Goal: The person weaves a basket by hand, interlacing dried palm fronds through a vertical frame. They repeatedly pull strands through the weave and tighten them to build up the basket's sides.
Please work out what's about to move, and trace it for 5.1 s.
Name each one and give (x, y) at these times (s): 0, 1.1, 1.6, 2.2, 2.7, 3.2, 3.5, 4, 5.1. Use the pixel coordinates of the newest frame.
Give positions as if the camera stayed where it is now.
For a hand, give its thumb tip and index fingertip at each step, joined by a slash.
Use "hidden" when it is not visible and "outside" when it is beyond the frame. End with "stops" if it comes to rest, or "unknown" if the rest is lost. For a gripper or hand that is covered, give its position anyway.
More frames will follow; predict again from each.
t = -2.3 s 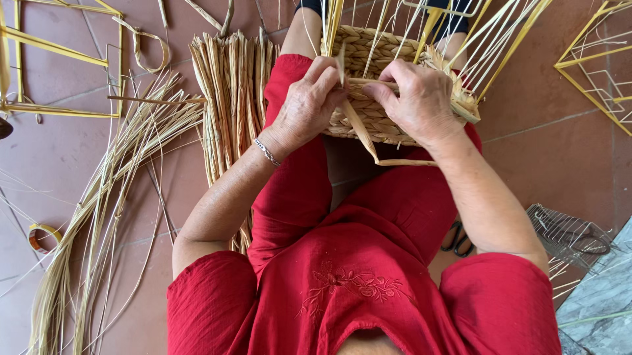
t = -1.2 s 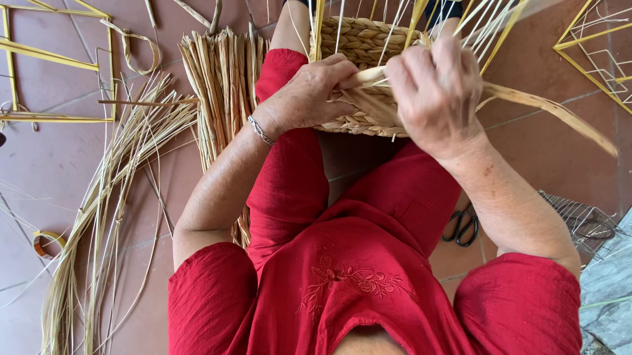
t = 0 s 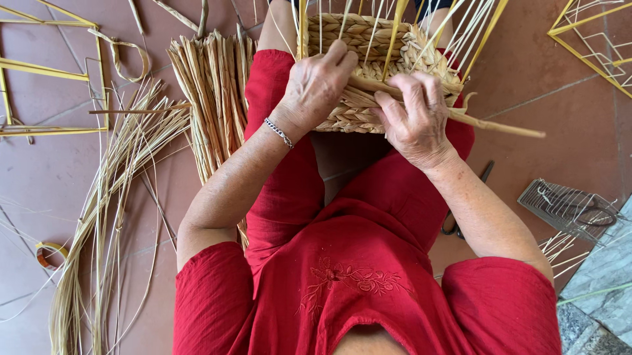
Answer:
woven basket with upright frame: (375, 74) (372, 79) (367, 82) (359, 75) (352, 72) stops
tan dried frond: (449, 114) (402, 129) (396, 135) (387, 125) stops
greenish-tipped dried frond: (456, 106) (469, 90) (496, 105) (400, 66) (411, 58) stops
long golden dried frond: hidden hidden hidden hidden hidden (198, 107) (299, 101) (407, 102) (505, 196)
left hand: (348, 55)/(355, 52) (356, 86)/(352, 81) (349, 66)/(343, 33) (285, 69)/(284, 67) (192, 90)/(190, 91) (205, 98)/(200, 98) (272, 139)/(270, 129) (384, 119)/(387, 127) (393, 219)/(384, 214)
right hand: (370, 111)/(384, 101) (374, 78)/(393, 75) (405, 86)/(431, 95) (435, 61)/(459, 73) (482, 56)/(491, 54) (408, 72)/(413, 71) (318, 94)/(308, 74) (420, 109)/(400, 90) (624, 157)/(619, 166)

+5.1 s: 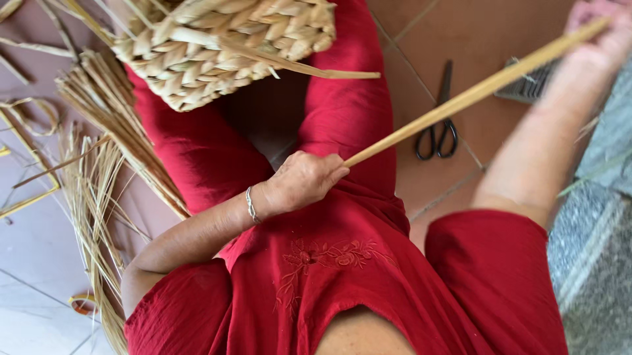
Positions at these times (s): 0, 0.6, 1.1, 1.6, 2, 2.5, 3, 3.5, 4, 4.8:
woven basket with upright frame: (225, 44) (255, 23) (227, 7) (243, 13) (242, 12) (251, 15) (245, 16) (252, 19) (250, 15) (246, 15)
tan dried frond: (291, 66) (307, 60) (244, 31) (268, 24) outside outside outside outside outside outside
greenish-tipped dried frond: outside outside outside outside outside outside outside outside (332, 22) (338, 24)
long golden dried frond: (474, 94) outside outside outside outside (446, 29) (416, 32) (420, 60) (426, 53) (424, 47)
left hand: (351, 170)/(341, 168) (188, 10)/(177, 12) (199, 30)/(186, 27) outside (215, 20)/outside outside outside outside/(229, 6) outside/(231, 5) outside
right hand: outside outside/(430, 1) (211, 1)/outside (245, 36)/(252, 9) outside outside outside outside outside outside

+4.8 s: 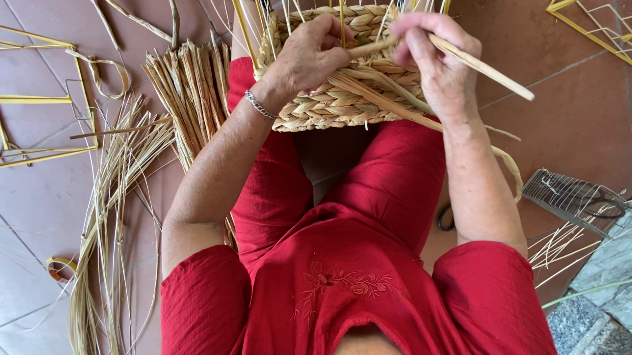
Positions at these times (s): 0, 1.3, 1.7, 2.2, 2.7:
tan dried frond: (449, 49) hidden (462, 103) (498, 120) hidden
greenish-tipped dried frond: (415, 101) (396, 88) (434, 132) (413, 113) (511, 142)
long golden dried frond: (499, 153) (544, 87) (418, 69) (511, 68) (509, 116)
left hand: (340, 54)/(341, 42) (351, 81)/(373, 60) (384, 80)/(366, 73) (366, 77)/(360, 76) (371, 29)/(375, 21)
right hand: (411, 28)/(400, 27) (411, 53)/(421, 51) (423, 48)/(425, 49) (387, 53)/(416, 50) (392, 99)/(421, 79)

